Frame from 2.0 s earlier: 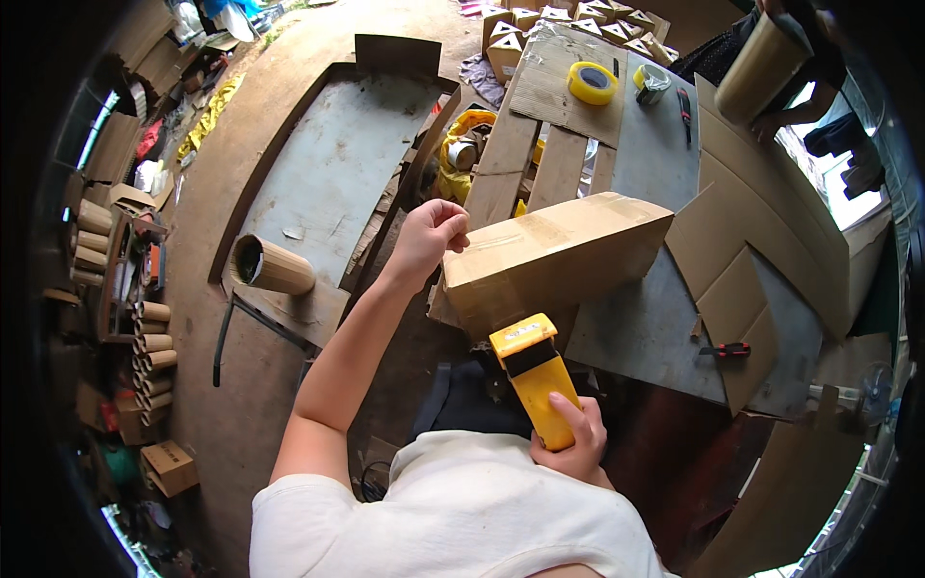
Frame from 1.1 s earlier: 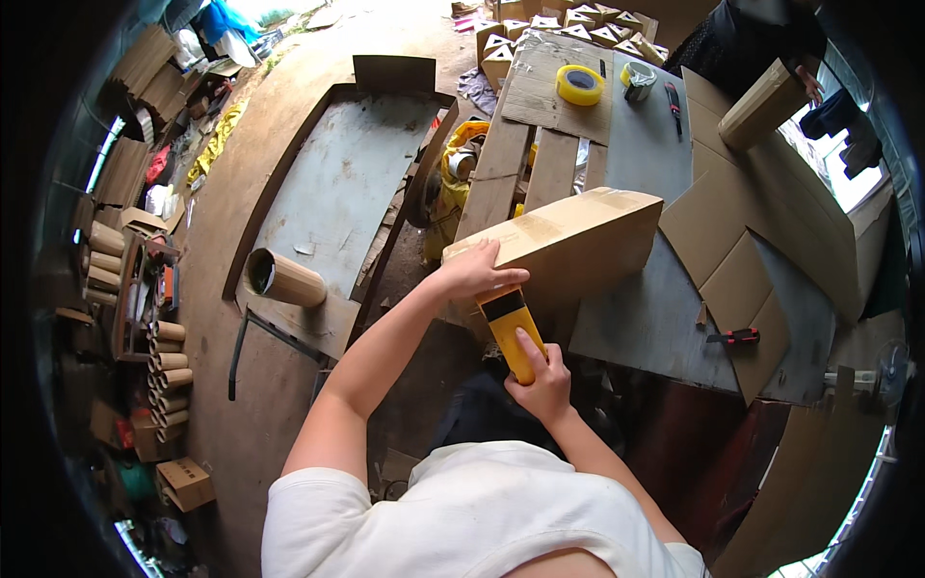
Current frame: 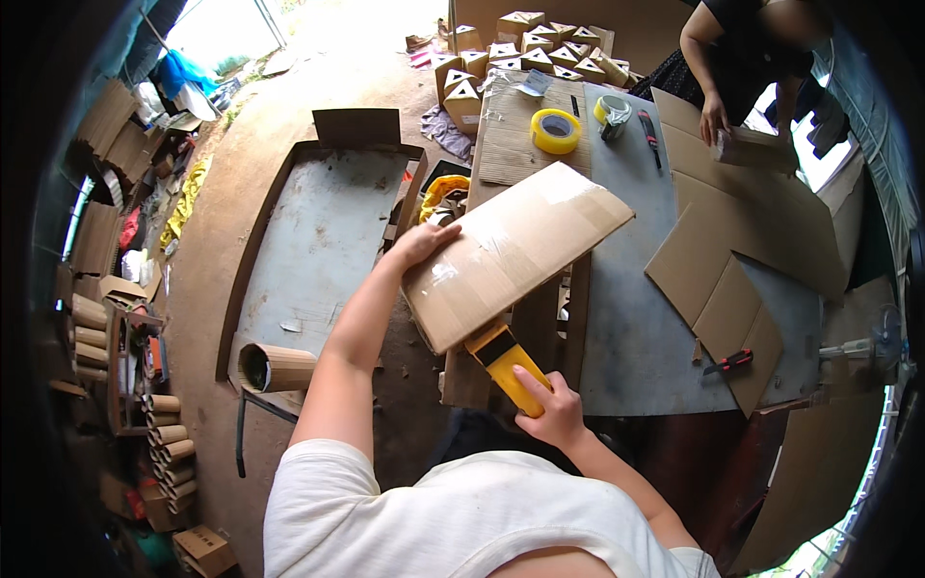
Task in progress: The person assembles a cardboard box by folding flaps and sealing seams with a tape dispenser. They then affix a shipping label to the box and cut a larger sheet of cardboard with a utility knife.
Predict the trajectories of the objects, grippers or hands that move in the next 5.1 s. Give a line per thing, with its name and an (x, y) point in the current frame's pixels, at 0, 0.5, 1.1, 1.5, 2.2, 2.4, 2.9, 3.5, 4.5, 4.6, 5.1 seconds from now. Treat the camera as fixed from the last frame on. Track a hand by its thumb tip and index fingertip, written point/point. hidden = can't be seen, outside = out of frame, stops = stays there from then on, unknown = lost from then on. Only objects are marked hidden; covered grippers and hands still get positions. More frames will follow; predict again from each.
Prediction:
triangular cardboard box: (516, 253) (520, 274) (479, 265) (459, 250) (540, 279) (542, 282) (476, 269) (472, 261) (424, 272) stops
yellow tape dispenser: (509, 368) (515, 361) (529, 380) (532, 362) (608, 375) (627, 366) (547, 346) (484, 334) (534, 346) (530, 335) (555, 291)
left hand: (459, 226)/(450, 248) (503, 321)/(457, 288) (429, 284)/(414, 284) (412, 294)/(413, 278) (505, 323)/(492, 284) (500, 327)/(493, 304) (493, 258)/(470, 224) (460, 351)/(433, 304) (393, 314)/(387, 312) stops
right hand: (523, 409)/(517, 371) (535, 396)/(521, 359) (555, 418)/(540, 385) (569, 394)/(546, 364) (631, 405)/(622, 375) (651, 395)/(641, 366) (588, 377)/(561, 342) (533, 361)/(493, 327) (571, 369)/(542, 344) (567, 357)/(535, 331) (599, 312)/(564, 289)

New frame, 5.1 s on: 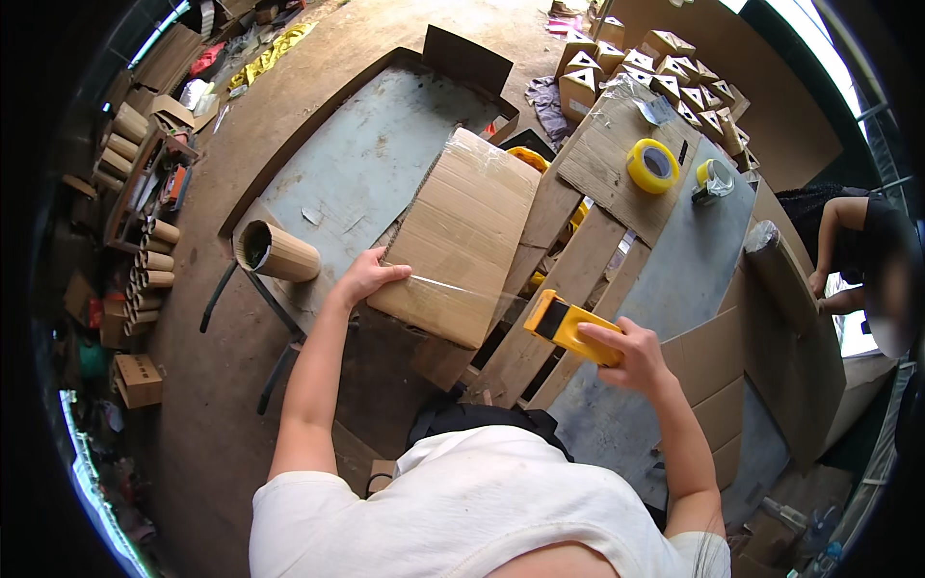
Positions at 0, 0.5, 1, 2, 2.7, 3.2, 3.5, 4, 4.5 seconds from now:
triangular cardboard box: (457, 238) (457, 236) (460, 234) (542, 319) (594, 328) (602, 317) (594, 317) (598, 339) (570, 330)
yellow tape dispenser: (574, 328) (527, 313) (519, 309) (606, 449) (583, 417) (587, 427) (598, 426) (649, 428) (649, 428)
left hand: (411, 269)/(408, 261) (410, 267)/(408, 260) (407, 266)/(404, 255) (460, 350)/(468, 338) (553, 368)/(536, 326) (547, 350)/(537, 316) (546, 353)/(533, 312) (556, 389)/(535, 333) (476, 398)/(495, 376)
right hand: (601, 370)/(583, 332) (550, 340)/(528, 309) (532, 335)/(515, 306) (616, 481)/(621, 456) (586, 450)/(587, 413) (588, 438)/(583, 408) (573, 447)/(574, 430) (613, 413)/(648, 384) (645, 250)/(647, 252)

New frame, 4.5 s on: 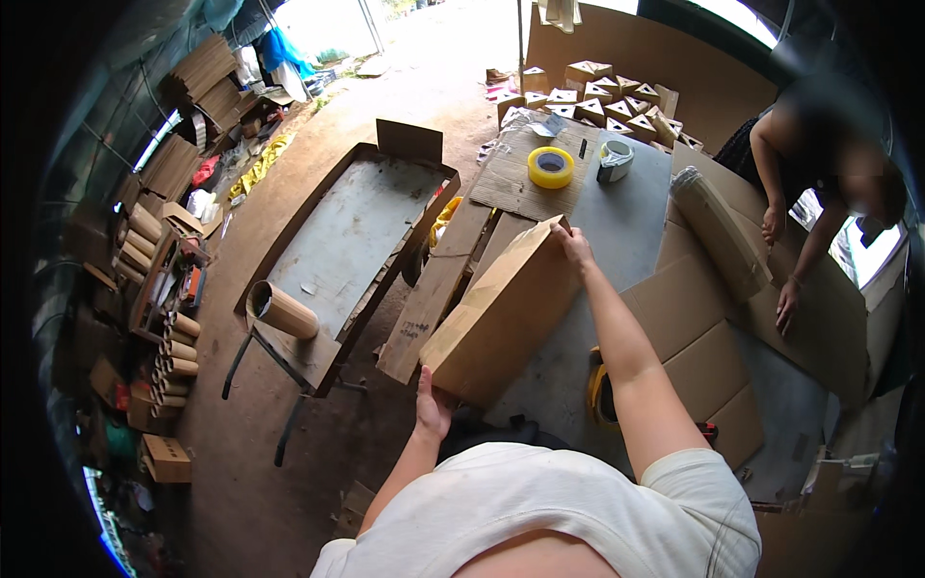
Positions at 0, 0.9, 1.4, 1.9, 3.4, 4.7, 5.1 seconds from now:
triangular cardboard box: (503, 311) (362, 317) (449, 449) outside hidden hidden hidden
yellow tape dispenser: (601, 393) (601, 393) (601, 393) (601, 393) (601, 393) (584, 370) (618, 393)
red and black utility knife: (707, 431) (707, 431) (707, 431) (707, 431) (707, 431) (718, 527) (715, 535)
left hand: (419, 369)/(445, 362) (375, 429)/(385, 395) (365, 362)/(370, 366) (435, 459)/(442, 455) (425, 403)/(425, 400) (636, 397)/(633, 390) (549, 441)/(561, 421)
right hand: (553, 229)/(566, 235) (376, 435)/(372, 371) (470, 501)/(512, 518) outside (527, 523)/(533, 525) (705, 542)/(727, 539) (702, 495)/(717, 486)

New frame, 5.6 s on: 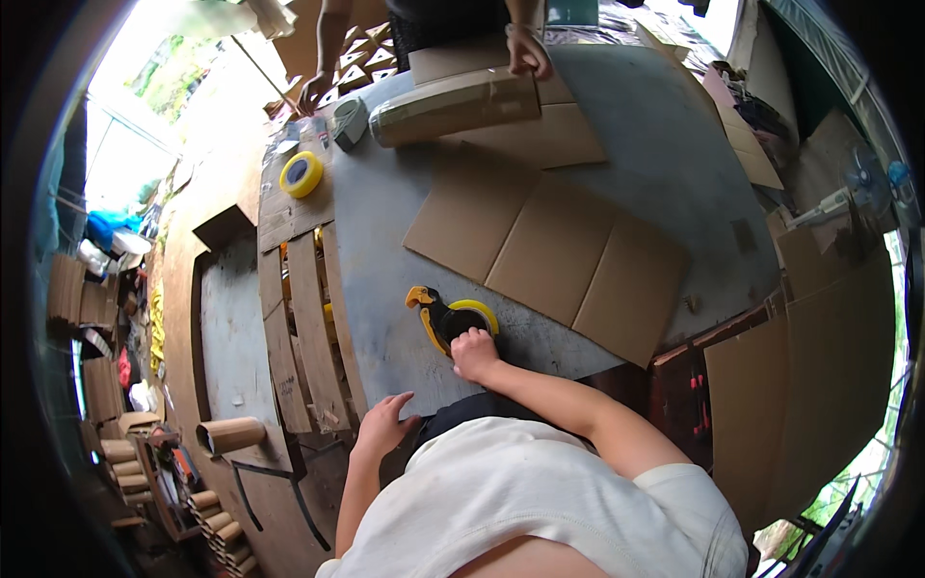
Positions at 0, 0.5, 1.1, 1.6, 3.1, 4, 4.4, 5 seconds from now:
yellow tape dispenser: (455, 321) (653, 387) (641, 400) (602, 312) (614, 299) (587, 301) (668, 280) hidden
small creased cardboard sheet: (549, 253) (553, 248) (517, 259) (567, 96) (885, 421) outside stops
large creased cardboard sheet: (802, 390) (802, 390) (802, 390) (802, 390) hidden (853, 383) (856, 392) (814, 385)
left hand: (415, 417)/(408, 394) (437, 242)/(404, 215) (348, 270)/(353, 263) (388, 250)/(392, 244) (780, 342)/(776, 340) (572, 304)/(566, 275) (660, 290)/(647, 268) (794, 267)/(794, 257)
right hand: (455, 363)/(464, 349) (614, 426)/(630, 415) (590, 423)/(609, 425) (578, 317)/(587, 312) unknown

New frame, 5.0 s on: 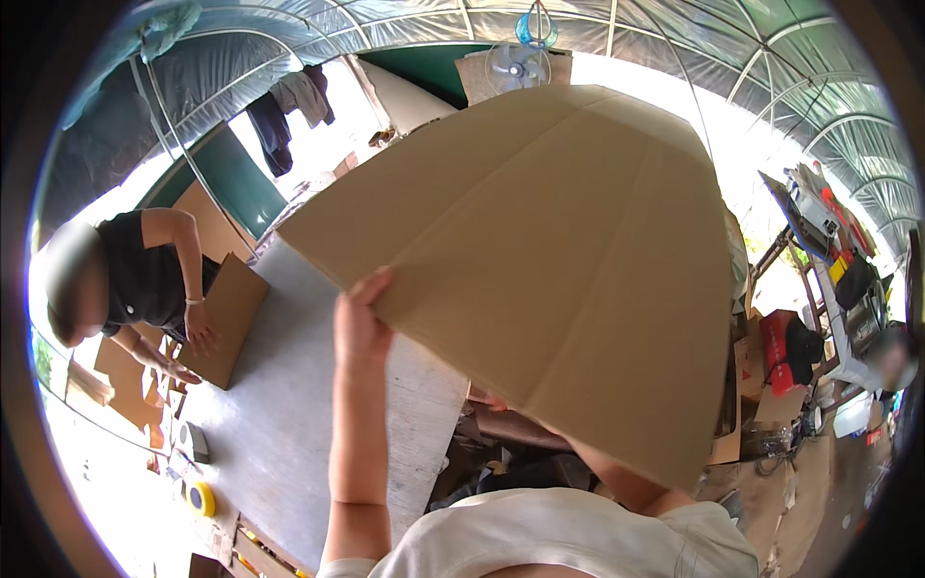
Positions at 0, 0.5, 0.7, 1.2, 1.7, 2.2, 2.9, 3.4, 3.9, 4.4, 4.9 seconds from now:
yellow tape dispenser: hidden hidden hidden (424, 377) (450, 327) (485, 426) (570, 382) (561, 385) stops
large creased cardboard sheet: (549, 260) (388, 384) (327, 420) (276, 337) (318, 326) (339, 361) (351, 434) (329, 451) (321, 494) (328, 475) (328, 475)
left hand: (374, 276)/(380, 266) (212, 417)/(220, 411) (220, 521)/(227, 511) (164, 524)/(143, 508) (165, 562)/(156, 548) (230, 574)/(230, 563) outside outside outside outside unknown
right hand: (501, 387)/(480, 382) (533, 441)/(533, 396) (395, 503)/(396, 471) (372, 455)/(376, 440) (445, 338)/(449, 333) (493, 438)/(503, 424) (564, 404)/(570, 388) (423, 420)/(435, 415) (426, 420)/(428, 415) (423, 435)/(432, 424) outside

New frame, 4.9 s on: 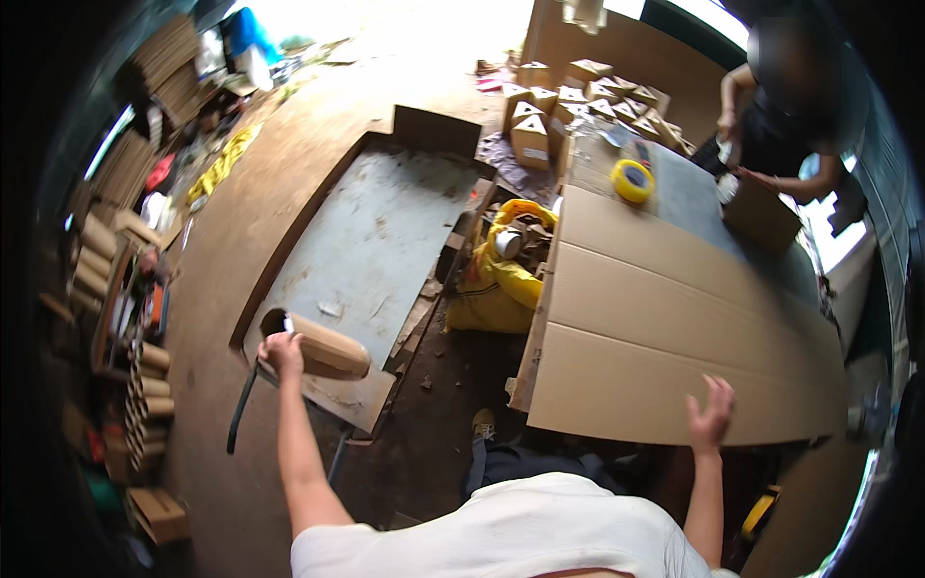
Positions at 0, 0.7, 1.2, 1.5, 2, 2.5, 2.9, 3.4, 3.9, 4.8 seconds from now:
cardboard-wrapped tube: (318, 347) (627, 235) (614, 290) (676, 238) (642, 251) (629, 226) (631, 227) (629, 229) (626, 220) (651, 216)
left hand: (300, 337)/(293, 341) (569, 165)/(569, 169) (551, 251)/(545, 251) (711, 205)/(711, 189) (611, 277)/(573, 260) (590, 209)/(564, 193) (590, 224)/(558, 208) (579, 223)/(554, 214) (579, 208)/(558, 193) (665, 241)/(663, 219)
right hand: (693, 400)/(709, 380) (636, 378)/(627, 364) (669, 313)/(678, 281) (658, 284)/(667, 245) (684, 276)/(682, 280) (694, 259)/(679, 254) (691, 263)/(683, 258) (686, 262)/(677, 258) (657, 259)/(658, 256) (661, 200)/(662, 197)

